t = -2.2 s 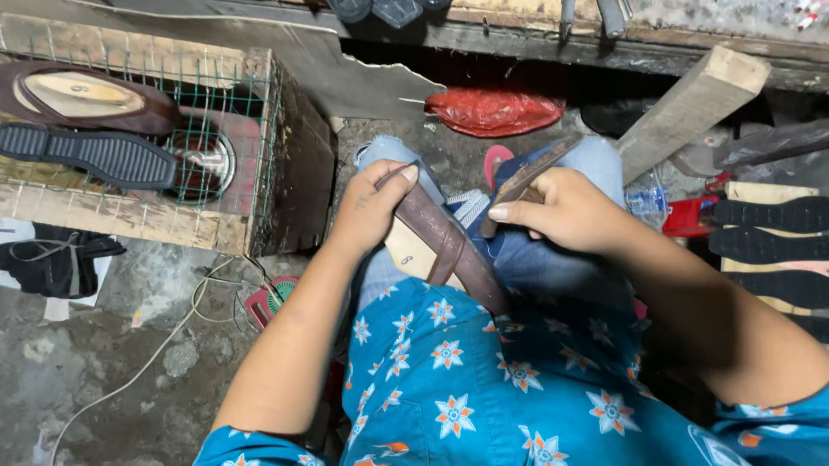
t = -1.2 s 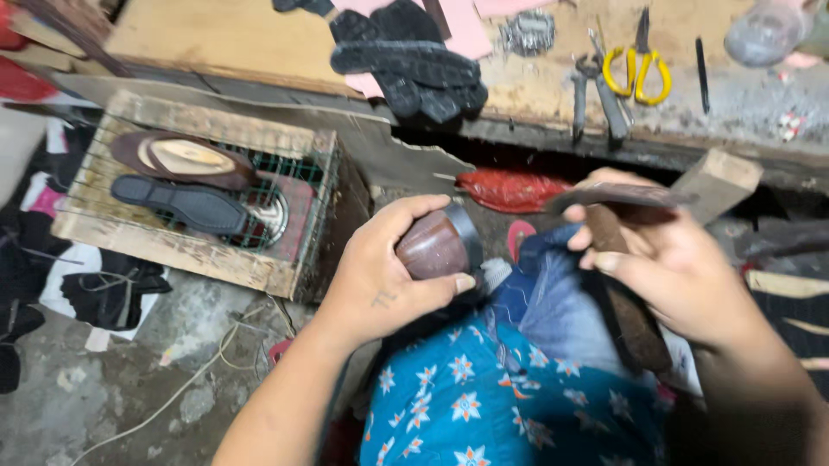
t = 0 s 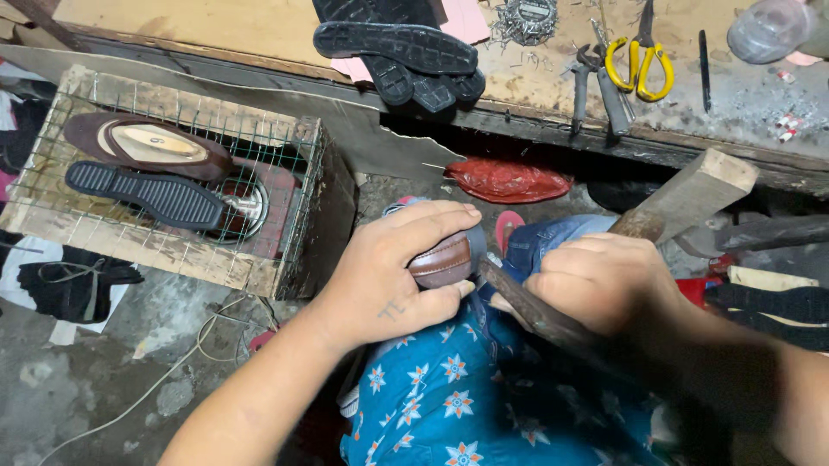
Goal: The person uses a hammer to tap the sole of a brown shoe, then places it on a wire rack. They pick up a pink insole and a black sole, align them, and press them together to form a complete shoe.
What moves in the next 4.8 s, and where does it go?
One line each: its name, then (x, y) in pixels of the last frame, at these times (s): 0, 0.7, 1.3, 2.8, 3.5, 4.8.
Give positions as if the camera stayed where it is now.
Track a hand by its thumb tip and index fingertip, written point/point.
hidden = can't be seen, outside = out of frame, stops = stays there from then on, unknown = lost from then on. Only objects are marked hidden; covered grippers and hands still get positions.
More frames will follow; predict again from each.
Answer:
brown strap shoe on a wooden last: (446, 259) (441, 283) (400, 246) (403, 223) (394, 270) (398, 275)
cobbler's hammer with wooden handle: (563, 317) (570, 286) (546, 340) (502, 283) (502, 295) (535, 330)
left hand: (459, 295)/(469, 220) (453, 311)/(466, 237) (389, 269)/(408, 238) (397, 249)/(400, 221) (350, 195)/(326, 194) (359, 204)/(349, 213)
right hand: (545, 318)/(538, 296) (512, 305)/(552, 291) (502, 351)/(525, 334) (460, 300)/(471, 279) (477, 305)/(483, 296) (505, 334)/(517, 321)

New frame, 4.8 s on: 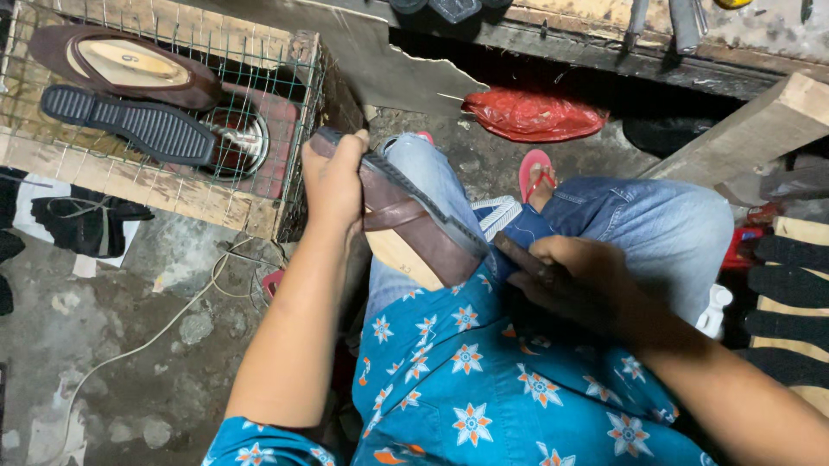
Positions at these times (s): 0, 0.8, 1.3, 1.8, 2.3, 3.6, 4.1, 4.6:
brown strap shoe on a wooden last: (405, 216) (429, 227) (433, 231) (433, 229) (442, 233) (441, 239) (446, 227) (449, 241)
cobbler's hammer with wooden handle: (551, 278) (502, 247) (469, 212) (469, 196) (481, 197) (514, 184) (484, 121) (466, 111)
left hand: (362, 136)/(352, 146) (412, 146)/(374, 124) (413, 139)/(382, 128) (406, 131)/(390, 131) (407, 135)/(404, 133) (408, 136)/(424, 150) (405, 121)/(422, 151) (402, 115)/(436, 141)
right hand: (518, 281)/(532, 268) (472, 250)/(467, 212) (435, 211)/(436, 171) (441, 202)/(439, 168) (448, 195)/(448, 160) (469, 208)/(474, 203) (439, 158)/(447, 149) (421, 134)/(431, 134)

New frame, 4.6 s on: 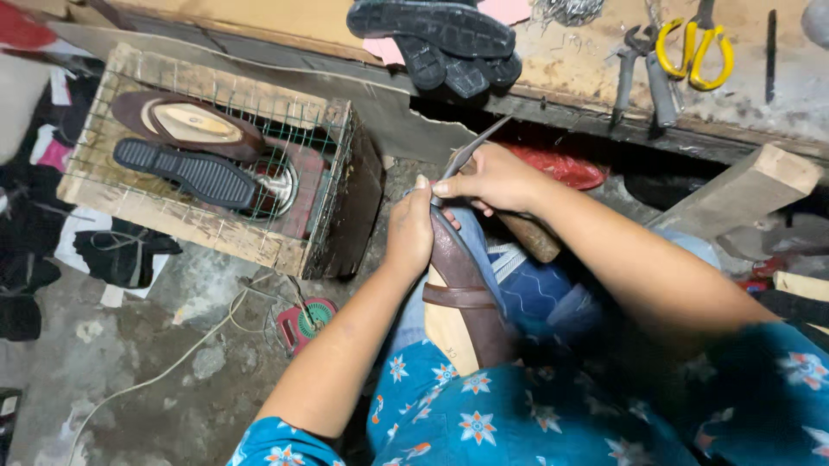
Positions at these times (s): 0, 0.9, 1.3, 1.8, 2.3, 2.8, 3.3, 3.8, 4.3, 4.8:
brown strap shoe on a wooden last: (460, 287) (472, 251) (426, 189) (408, 182) (411, 182) (410, 183) (406, 181) (402, 183) stops
cobbler's hammer with wooden handle: (477, 175) (575, 229) (517, 106) (460, 140) (466, 126) (471, 142) (464, 163) (466, 175) (461, 169) (468, 179)
left hand: (421, 177)/(450, 198) (449, 186)/(474, 178) (375, 52)/(415, 80) (367, 57)/(388, 87) (368, 52)/(393, 87) (369, 54)/(394, 89) (353, 58)/(383, 90) (343, 61)/(372, 90) (331, 69)/(359, 95) (327, 77)/(352, 99)
right hand: (438, 193)/(446, 193) (512, 252)/(530, 239) (457, 136)/(473, 84) (429, 160)/(439, 136) (429, 141)/(438, 123) (434, 145)/(446, 135) (433, 162)/(440, 148) (431, 173)/(438, 163) (425, 168)/(440, 159) (437, 180)/(454, 172)

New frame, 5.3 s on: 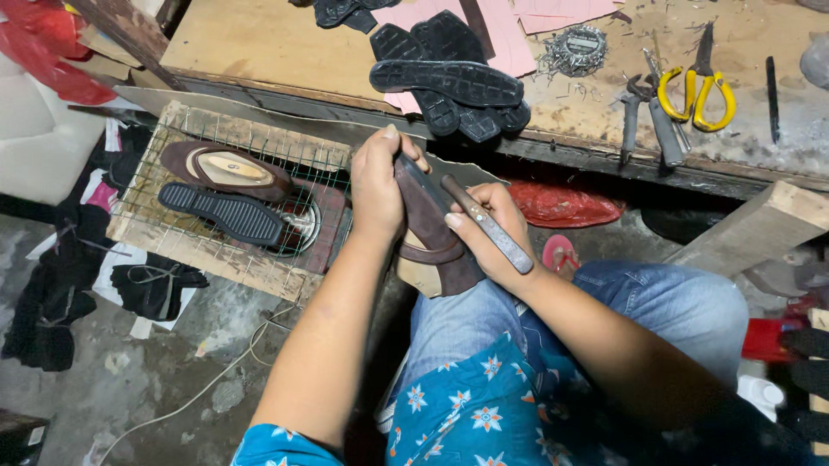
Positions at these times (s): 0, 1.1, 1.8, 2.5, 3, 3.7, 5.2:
brown strap shoe on a wooden last: (430, 230) (437, 239) (429, 237) (498, 282) (487, 305) (436, 285) (454, 251)
cobbler's hammer with wooden handle: (486, 224) (492, 228) (491, 229) (569, 288) (611, 339) (551, 319) (556, 320)
left hand: (386, 129)/(410, 153) (403, 146)/(426, 171) (379, 142)/(407, 164) (467, 236)/(479, 223) (438, 252)/(428, 253) (371, 225)/(374, 233) (429, 183)/(406, 173)
right hand: (454, 218)/(468, 205) (453, 220)/(468, 206) (455, 225)/(467, 207) (523, 284)/(538, 269) (572, 334)/(581, 319) (521, 325)/(523, 306) (523, 307)/(528, 277)

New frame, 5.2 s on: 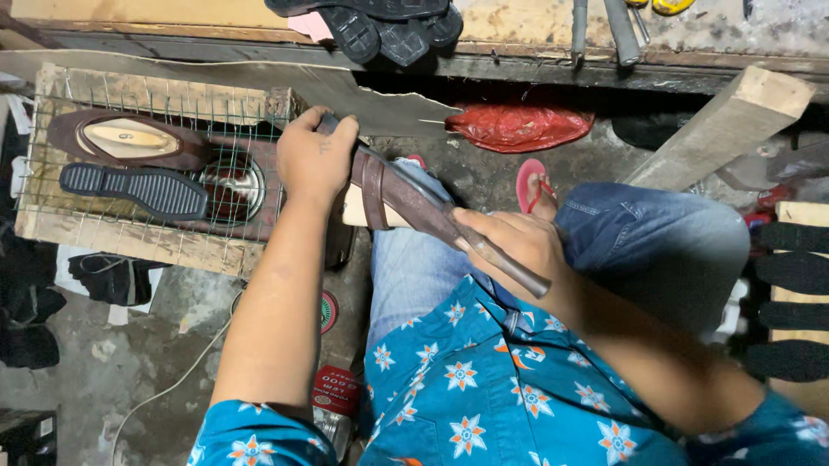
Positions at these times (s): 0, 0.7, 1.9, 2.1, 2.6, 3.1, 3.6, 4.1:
cobbler's hammer with wooden handle: (496, 256) (493, 247) (499, 263) (510, 275) (494, 261) (519, 230) (514, 239) (466, 203)
left hand: (351, 121)/(327, 113) (357, 117)/(326, 105) (363, 120)/(332, 104) (365, 122)/(337, 107) (362, 125)/(333, 109) (349, 130)/(330, 124) (339, 132)/(328, 132) (362, 130)/(331, 114)
right hand: (463, 247)/(461, 214) (463, 234)/(452, 208) (466, 252)/(459, 222) (473, 259)/(462, 230) (465, 249)/(456, 222) (483, 240)/(498, 190) (481, 249)/(495, 194) (437, 211)/(452, 156)

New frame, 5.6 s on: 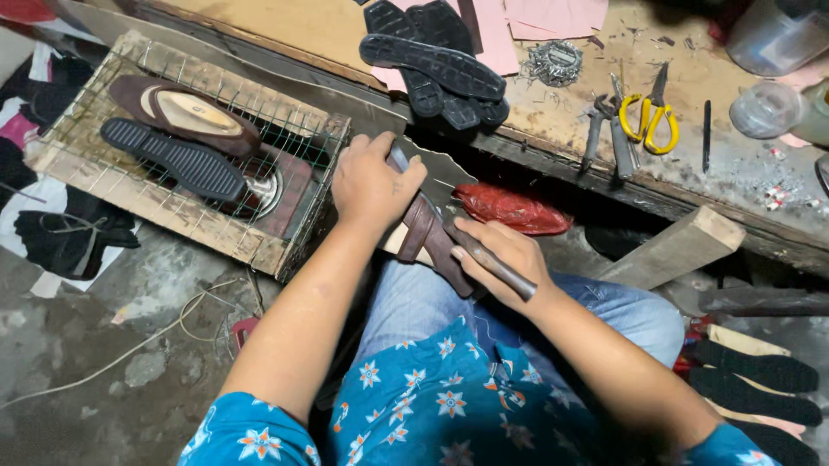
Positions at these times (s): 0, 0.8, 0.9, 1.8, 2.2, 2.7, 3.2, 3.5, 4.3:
brown strap shoe on a wooden last: (425, 230) (422, 238) (422, 240) (424, 242) (487, 230) (479, 235) (469, 244) (462, 241) (478, 258)
cobbler's hammer with wooden handle: (490, 260) (495, 282) (486, 272) (482, 205) (573, 269) (543, 254) (526, 236) (491, 219) (561, 228)
left hand: (418, 163)/(391, 135) (409, 171)/(383, 148) (409, 172)/(384, 148) (412, 183)/(386, 151) (494, 180)/(461, 149) (471, 177)/(458, 160) (455, 226)/(438, 172) (452, 227)/(438, 174) (451, 217)/(429, 201)
right hand: (459, 259)/(460, 226) (462, 274)/(465, 246) (457, 267)/(460, 237) (445, 208)/(462, 172) (535, 265)/(547, 237) (516, 252)/(521, 226) (497, 241)/(494, 221) (466, 225)/(462, 201) (549, 250)/(548, 223)

